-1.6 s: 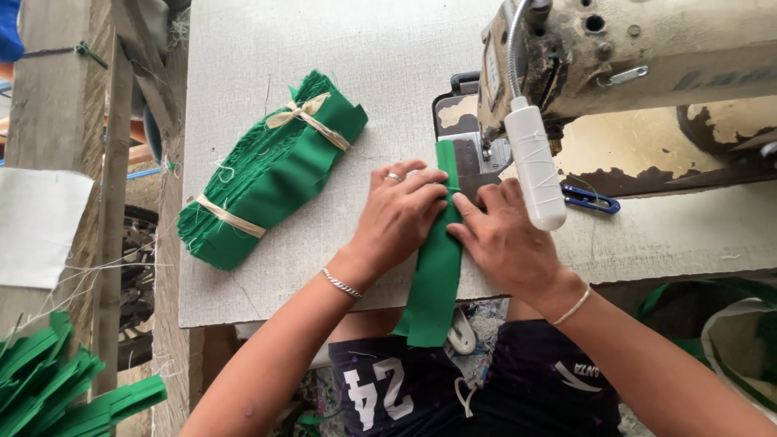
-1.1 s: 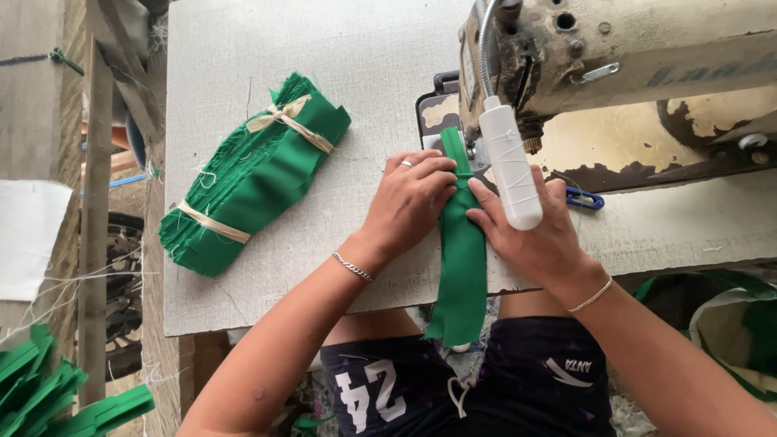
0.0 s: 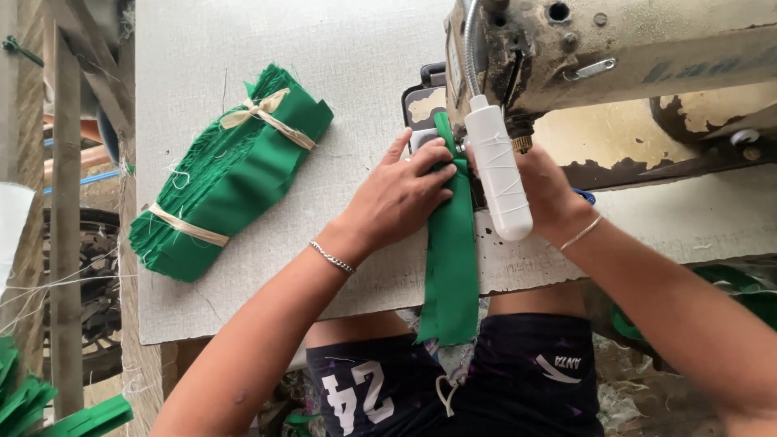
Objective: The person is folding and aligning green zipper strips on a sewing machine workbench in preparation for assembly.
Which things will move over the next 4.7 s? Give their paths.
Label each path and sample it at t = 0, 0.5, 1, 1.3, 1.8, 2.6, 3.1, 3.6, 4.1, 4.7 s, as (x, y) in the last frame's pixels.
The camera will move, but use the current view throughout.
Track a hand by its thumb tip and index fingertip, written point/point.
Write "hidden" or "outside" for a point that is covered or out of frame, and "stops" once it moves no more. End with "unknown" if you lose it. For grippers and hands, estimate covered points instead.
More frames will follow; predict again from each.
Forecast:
green fabric zipper strip: (453, 231) (454, 233) (458, 223) (392, 294) (286, 370) (447, 236) (448, 232) (449, 232) (450, 240) (450, 232)
left hand: (454, 192)/(456, 169) (451, 193)/(456, 170) (451, 182)/(456, 162) (369, 235)/(378, 205) (256, 323)/(254, 310) (443, 193)/(448, 171) (444, 190)/(450, 171) (442, 189)/(451, 175) (444, 195)/(449, 176) (446, 194)/(451, 166)
right hand: (484, 160)/(497, 167) (468, 187)/(476, 174) (477, 192)/(486, 158) (424, 353)/(413, 305) (346, 409)/(317, 414) (470, 328)/(459, 324) (471, 337)/(460, 328) (469, 339)/(460, 328) (475, 340)/(464, 337) (468, 308)/(472, 285)

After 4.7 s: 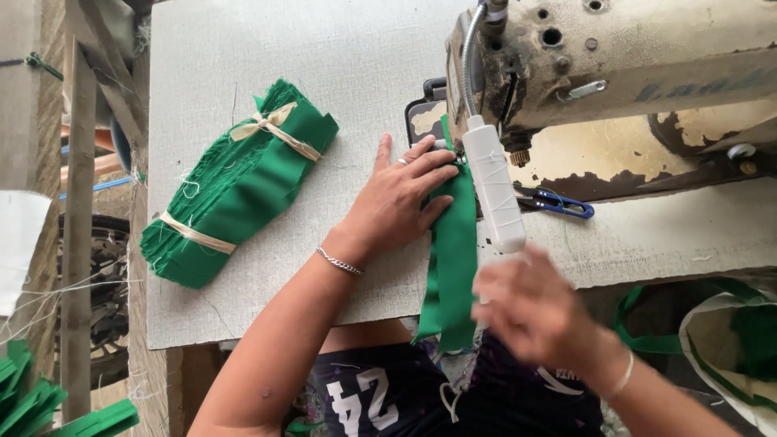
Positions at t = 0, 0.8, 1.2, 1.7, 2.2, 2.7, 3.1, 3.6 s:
right hand: (473, 310)/(477, 287) (458, 198)/(474, 175) (461, 194)/(480, 176) (460, 197)/(479, 183) (459, 198)/(477, 174) (458, 203)/(475, 174) stops

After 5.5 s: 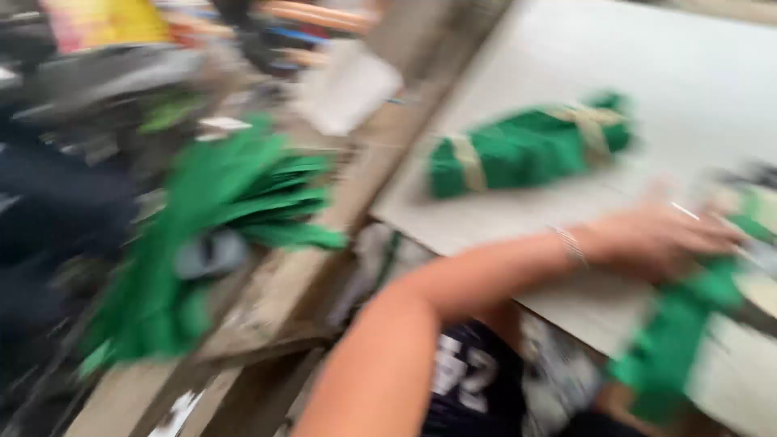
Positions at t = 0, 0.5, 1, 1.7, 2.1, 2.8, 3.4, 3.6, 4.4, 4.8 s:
green fabric zipper strip: (690, 306) (563, 241) (568, 242) (564, 241) (565, 243) (567, 259) (563, 266) (560, 265) (571, 208) (583, 198)
left hand: (670, 260)/(708, 248) (532, 222)/(572, 199) (564, 344)/(559, 335) (557, 328)/(569, 322) (568, 341)/(576, 332) (557, 284)/(577, 250) (565, 275)/(577, 250) (559, 267)/(572, 243) (551, 235)/(571, 203) (567, 263)/(568, 239)
right hand: (641, 390)/(711, 406) (597, 331)/(589, 324) (586, 336)/(583, 330) (574, 329)/(575, 325) (581, 334)/(576, 339) (579, 345)/(583, 345) (580, 342)/(581, 342) (587, 328)/(586, 329) (581, 264)/(580, 275) (582, 243)/(580, 246)

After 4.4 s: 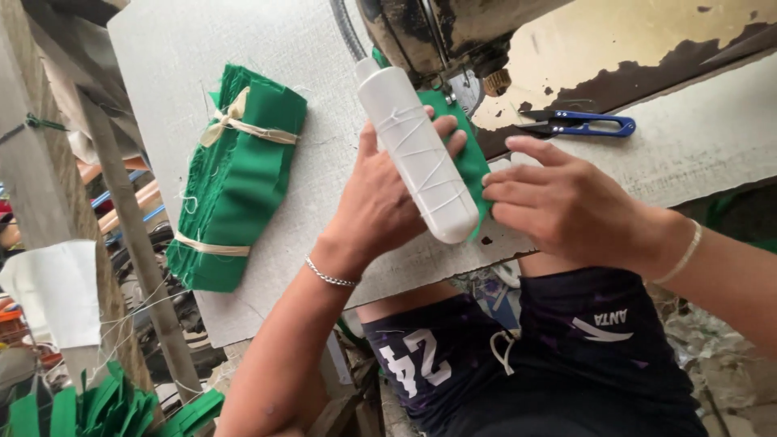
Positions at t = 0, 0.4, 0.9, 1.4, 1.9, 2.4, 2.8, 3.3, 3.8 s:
green fabric zipper strip: (459, 143) (461, 130) (423, 119) (420, 110) (403, 71) (401, 57) (395, 49) (387, 36) (381, 32)
left hand: (453, 183)/(459, 137) (475, 213)/(464, 187) (458, 202)/(477, 187) (455, 215)/(488, 192) (443, 174)/(459, 135) (451, 143)/(447, 120) (446, 117)/(443, 120) stops
right hand: (494, 205)/(498, 217) (484, 183)/(483, 186) (500, 209)/(507, 200) (505, 217)/(500, 207) (490, 162)/(472, 145) (493, 120)/(469, 111) (508, 105)/(465, 95) (472, 117)/(460, 106) (465, 145)/(464, 120)

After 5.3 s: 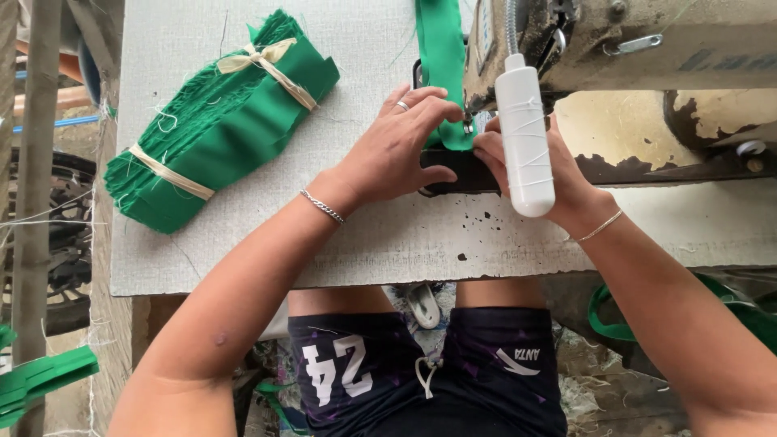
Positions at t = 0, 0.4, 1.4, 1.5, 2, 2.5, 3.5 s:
left hand: (452, 180)/(457, 120) (460, 143)/(461, 130) (461, 140)/(459, 147) (462, 140)/(458, 148) (457, 152)/(465, 132) (454, 160)/(457, 155) (452, 147)/(456, 138)
right hand: (473, 153)/(473, 152) (482, 117)/(496, 140) (468, 161)/(466, 156) (468, 164)/(463, 155) (482, 160)/(474, 133) (491, 158)/(474, 149) (742, 169)/(754, 152)

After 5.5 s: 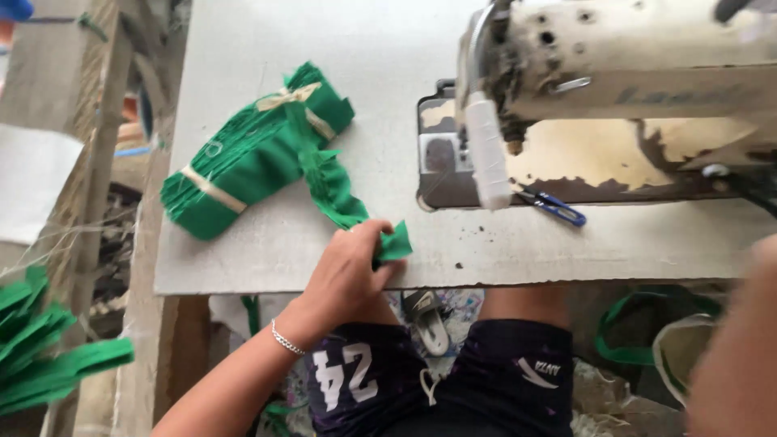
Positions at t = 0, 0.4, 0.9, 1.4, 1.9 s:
green fabric zipper strip: (333, 192) (341, 188) (381, 285) (416, 319) (432, 338)
left hand: (396, 260)/(395, 226) (404, 227)/(394, 237) (395, 318)/(396, 317) (449, 353)/(440, 345) (438, 326)/(441, 321)
right hand: (637, 221)/(611, 169) (416, 217)/(433, 226) (420, 358)/(446, 277) (454, 377)/(468, 344) (467, 333)/(460, 313)

